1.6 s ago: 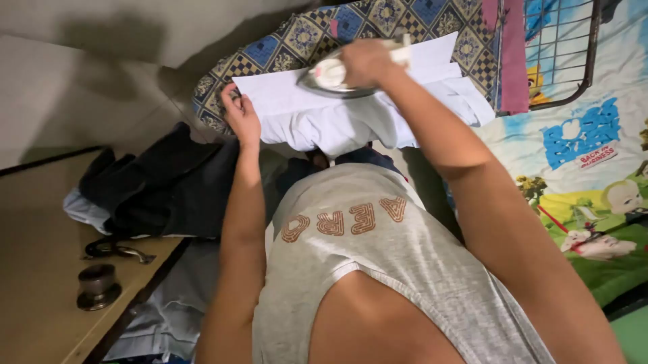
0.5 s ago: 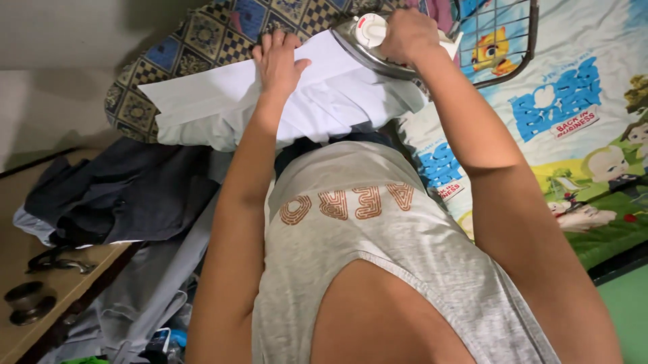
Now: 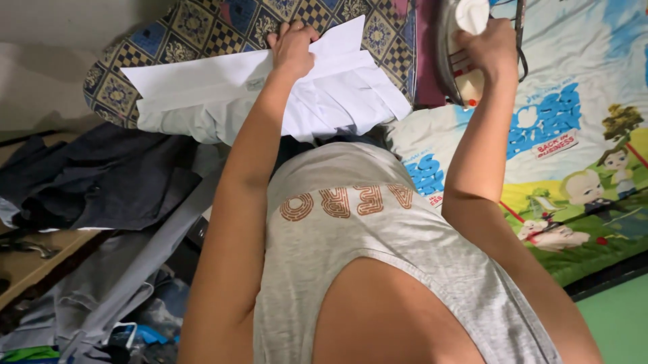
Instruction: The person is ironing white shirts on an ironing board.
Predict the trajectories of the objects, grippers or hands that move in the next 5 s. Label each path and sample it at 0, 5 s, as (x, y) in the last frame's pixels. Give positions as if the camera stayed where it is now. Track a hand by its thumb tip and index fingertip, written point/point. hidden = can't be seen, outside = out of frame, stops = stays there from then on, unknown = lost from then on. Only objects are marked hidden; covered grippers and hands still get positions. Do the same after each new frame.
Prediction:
white electric clothes iron: (465, 53) (418, 56)
white collared shirt: (273, 93) (161, 60)
left hand: (310, 56)/(317, 40) (200, 98)/(192, 87)
right hand: (456, 35)/(467, 31) outside

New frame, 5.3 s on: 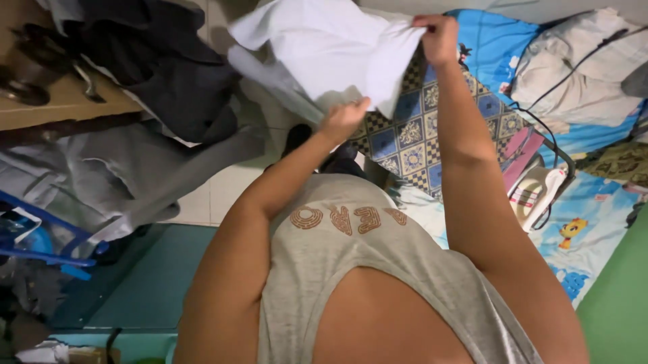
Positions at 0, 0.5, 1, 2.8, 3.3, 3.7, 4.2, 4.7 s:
white collared shirt: (324, 56) (328, 63) (321, 55) (332, 92) (334, 92) (329, 89) (313, 70) (304, 56)
left hand: (361, 106)/(365, 100) (393, 100)/(397, 85) (367, 121)/(364, 102) unknown
right hand: (429, 32)/(415, 20) (417, 36)/(415, 37) (411, 4)/(414, 11) (365, 152)/(370, 151) (379, 163)/(374, 169) (377, 160)/(375, 163) (376, 154)/(380, 156) (374, 45)/(378, 50)

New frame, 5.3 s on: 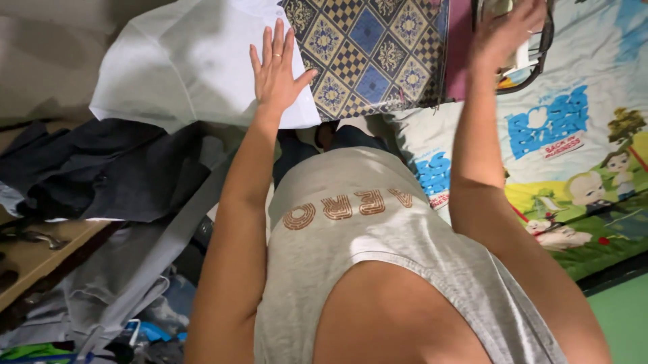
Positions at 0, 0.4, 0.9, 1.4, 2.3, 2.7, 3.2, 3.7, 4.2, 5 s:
white electric clothes iron: (503, 30) (505, 42) (360, 97) (301, 97) (291, 77) (297, 92) (288, 86) (288, 84) (274, 67) (282, 71)
white collared shirt: (208, 66) (208, 66) (212, 83) (270, 84) stops
left hand: (315, 73)/(289, 29) (317, 78)/(293, 33) (273, 9)/(286, 10) unknown
right hand: (492, 5)/outside (512, 19)/(526, 8) (357, 94)/(368, 79) (292, 91)/(303, 52) (281, 69)/(278, 28) (288, 85)/(285, 46) (284, 81)/(275, 40) (285, 81)/(274, 38) (267, 66)/(261, 27) (272, 65)/(272, 30)

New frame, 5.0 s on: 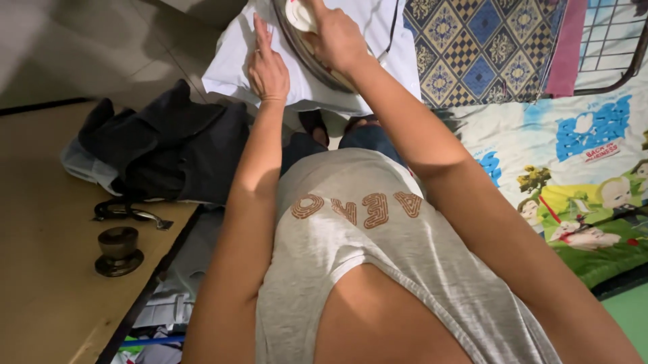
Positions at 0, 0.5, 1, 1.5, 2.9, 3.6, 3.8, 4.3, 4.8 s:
white electric clothes iron: (314, 38) (330, 74) (328, 73) (309, 40) (326, 44) (342, 36) (381, 62) (341, 24) (338, 21)
right hand: (306, 36)/outside (323, 76)/(320, 37) (324, 75)/(319, 36) (301, 40)/(302, 3) (316, 42)/outside (334, 30)/outside (376, 45)/(394, 7) (333, 0)/outside (328, 1)/outside

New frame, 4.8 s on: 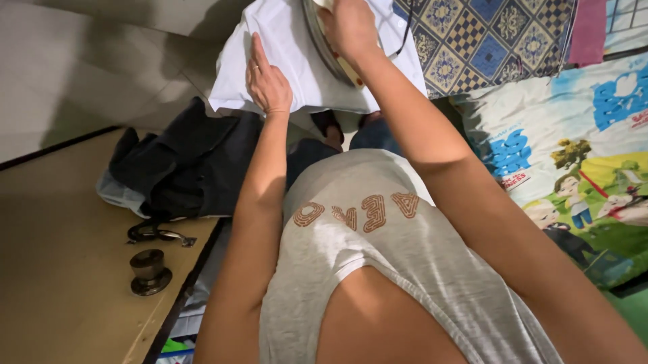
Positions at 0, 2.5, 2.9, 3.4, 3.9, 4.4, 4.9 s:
white electric clothes iron: (334, 32) (317, 61) (327, 53) (327, 56) (326, 60) (323, 63) (322, 66)
white collared shirt: (306, 59) hidden hidden (294, 48) (300, 53) stops
left hand: (266, 65)/(251, 34) (318, 53)/(316, 68) (332, 44)/(325, 52) (333, 47)/(322, 52) (333, 51)/(324, 54) (330, 53)/(319, 60) (329, 56)/(321, 63)

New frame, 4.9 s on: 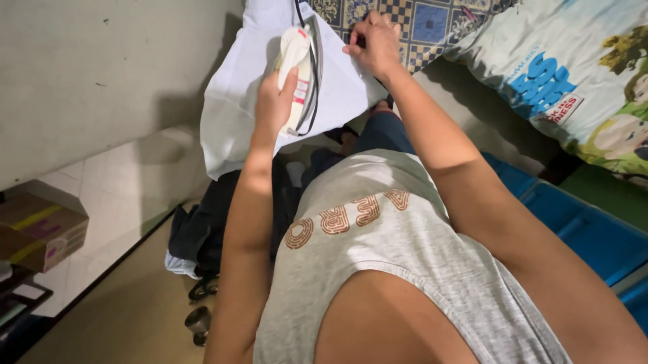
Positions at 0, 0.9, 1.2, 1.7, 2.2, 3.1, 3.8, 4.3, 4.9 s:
white electric clothes iron: (294, 80) (302, 81) (306, 93) (316, 96) (321, 85) (293, 112) (315, 104) (327, 107) (303, 89)
left hand: (295, 69)/(293, 77) (305, 75)/(297, 82) (310, 88)/(304, 87) (322, 92)/(318, 92) (328, 83)/(320, 87) (296, 113)/(291, 112) (323, 111)/(310, 111) (338, 115)/(326, 116) (304, 88)/(303, 86)
right hand: (344, 49)/(355, 43) (342, 42)/(343, 34) (356, 38)/(359, 34) (366, 81)/(371, 74) (370, 87)/(375, 79) (374, 77)/(379, 74) (383, 67)/(384, 62) (383, 59)/(384, 56) (376, 56)/(382, 55)

